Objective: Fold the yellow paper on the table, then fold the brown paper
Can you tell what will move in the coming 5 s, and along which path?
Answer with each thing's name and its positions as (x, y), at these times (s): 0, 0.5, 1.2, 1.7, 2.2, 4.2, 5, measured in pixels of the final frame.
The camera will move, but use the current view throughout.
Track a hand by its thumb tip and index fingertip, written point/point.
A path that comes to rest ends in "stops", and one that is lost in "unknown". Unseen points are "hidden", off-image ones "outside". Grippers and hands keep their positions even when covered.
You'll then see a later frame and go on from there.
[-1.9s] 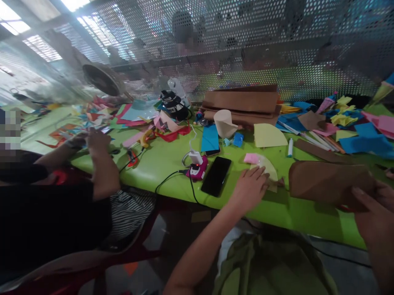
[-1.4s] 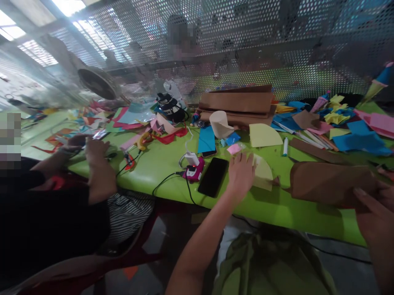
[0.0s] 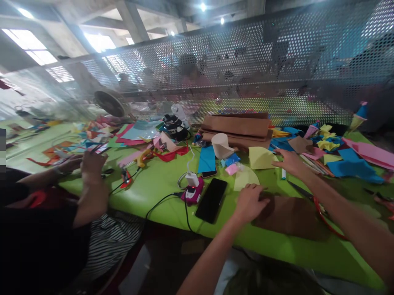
brown paper sheet: (288, 215) (284, 216) (298, 224) (292, 174) (294, 173) (281, 168) (281, 168)
yellow quarter-circle paper: (246, 177) (246, 177) (246, 177) (246, 177) (246, 177) (246, 177) (264, 181)
yellow quarter-circle paper: hidden hidden (232, 177) (239, 203) (250, 210) (244, 208) (244, 207)
yellow quarter-circle paper: (262, 157) (266, 160) (277, 233) (276, 184) (286, 193) (271, 183) (283, 201)
left hand: (268, 200)/(268, 190) (251, 169)/(242, 158) (226, 187)/(221, 183) (240, 212)/(227, 199) (249, 238)/(251, 218) (252, 246)/(254, 225) (251, 247)/(253, 224)

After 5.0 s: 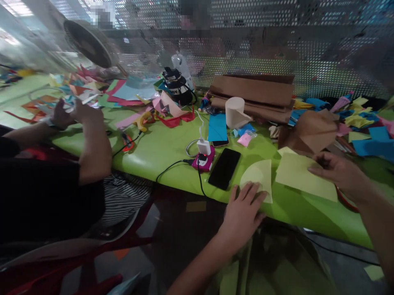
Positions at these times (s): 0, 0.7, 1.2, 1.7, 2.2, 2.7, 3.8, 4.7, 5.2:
yellow quarter-circle paper: (288, 153) (284, 171) (291, 165) stops
yellow quarter-circle paper: (258, 178) (259, 177) (259, 175) (259, 174) (260, 170) (260, 169) (258, 165) (256, 160) (256, 160)
yellow quarter-circle paper: (303, 175) (304, 201) (307, 213) (306, 211) (303, 207) (303, 202) (323, 213) (300, 206) (291, 202)
left hand: (264, 213)/(267, 194) (265, 211)/(269, 193) (263, 207)/(266, 190) (266, 207)/(268, 189) (276, 208)/(274, 187) (272, 204)/(273, 184) (279, 199)/(277, 178) (274, 215)/(285, 188) (266, 197)/(277, 197)
right hand: (307, 169)/(313, 162) (308, 195)/(311, 195) (308, 209)/(292, 191) (306, 208)/(290, 191) (303, 203)/(289, 187) (306, 197)/(295, 181) (338, 210)/(346, 219) (317, 210)/(312, 212) (302, 228)/(297, 213)

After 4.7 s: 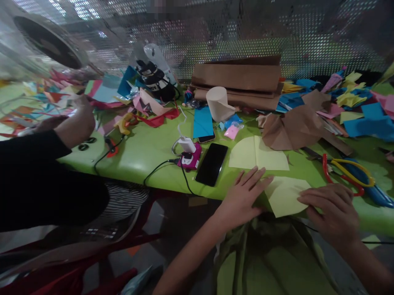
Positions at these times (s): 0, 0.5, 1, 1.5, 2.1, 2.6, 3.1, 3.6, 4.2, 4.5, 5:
yellow quarter-circle paper: (288, 196) (279, 193) (253, 194) (243, 190) (244, 192) (248, 192) stops
left hand: (263, 207)/(272, 179) (254, 190)/(265, 189) (234, 180)/(246, 174) (234, 193)/(241, 180) (244, 194)/(243, 179) (248, 197)/(246, 180) stops
right hand: (304, 198)/(298, 201) (289, 217)/(282, 204) (269, 217)/(258, 202) (257, 212)/(249, 198) (263, 202)/(253, 186) (269, 189)/(264, 167) (271, 189)/(265, 170) (270, 189)/(265, 170) (283, 175)/(277, 156) (299, 157)/(295, 141) (300, 148)/(293, 138)

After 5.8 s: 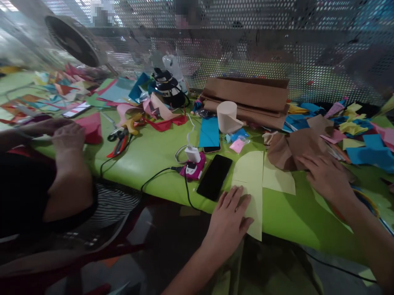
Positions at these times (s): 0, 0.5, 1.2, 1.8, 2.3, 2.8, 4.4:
brown paper sheet: (298, 150) (298, 150) (298, 150) (298, 150) (297, 149) (306, 162) (320, 194)
left hand: (248, 217)/(250, 198) (250, 218)/(251, 198) (250, 218)/(251, 198) (249, 217)/(250, 197) (250, 203)/(252, 182) (275, 164)/(276, 167) (303, 188)/(294, 177)
right hand: (310, 168)/(298, 158) (309, 167)/(298, 158) (308, 166)/(298, 157) (307, 167)/(298, 158) (310, 166)/(299, 158) (322, 183)/(311, 170) (333, 190)/(318, 192)

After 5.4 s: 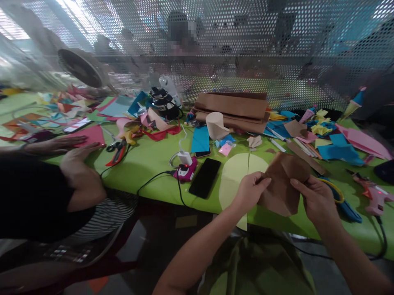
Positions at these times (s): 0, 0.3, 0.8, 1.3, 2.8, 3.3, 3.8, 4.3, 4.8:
brown paper sheet: (283, 184) (282, 195) (285, 198) (285, 196) (275, 178) (277, 184) (288, 192) (285, 192) (283, 187)
left hand: (271, 180)/(266, 186) (272, 185)/(266, 192) (271, 187)/(269, 191) (265, 183)/(268, 184) (267, 178)/(263, 181) (267, 180)/(263, 186) (272, 186)/(269, 192) (269, 187)/(260, 196) (266, 178)/(265, 194)
right hand: (290, 179)/(290, 173) (291, 181)/(293, 176) (292, 179)/(294, 176) (295, 182)/(294, 179) (290, 176)/(288, 173) (288, 182)/(295, 185) (294, 188)/(296, 181) (294, 188)/(294, 183) (294, 182)/(295, 178)

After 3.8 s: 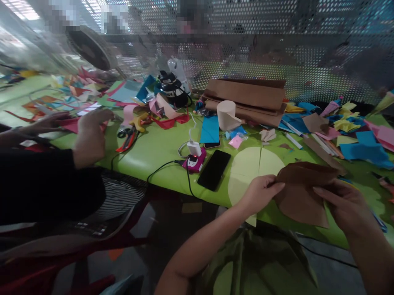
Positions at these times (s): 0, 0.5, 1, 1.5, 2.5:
left hand: (287, 184)/(283, 190) (284, 186)/(272, 194) (284, 176)/(279, 193) (290, 185)/(290, 190) (290, 192)/(286, 194)

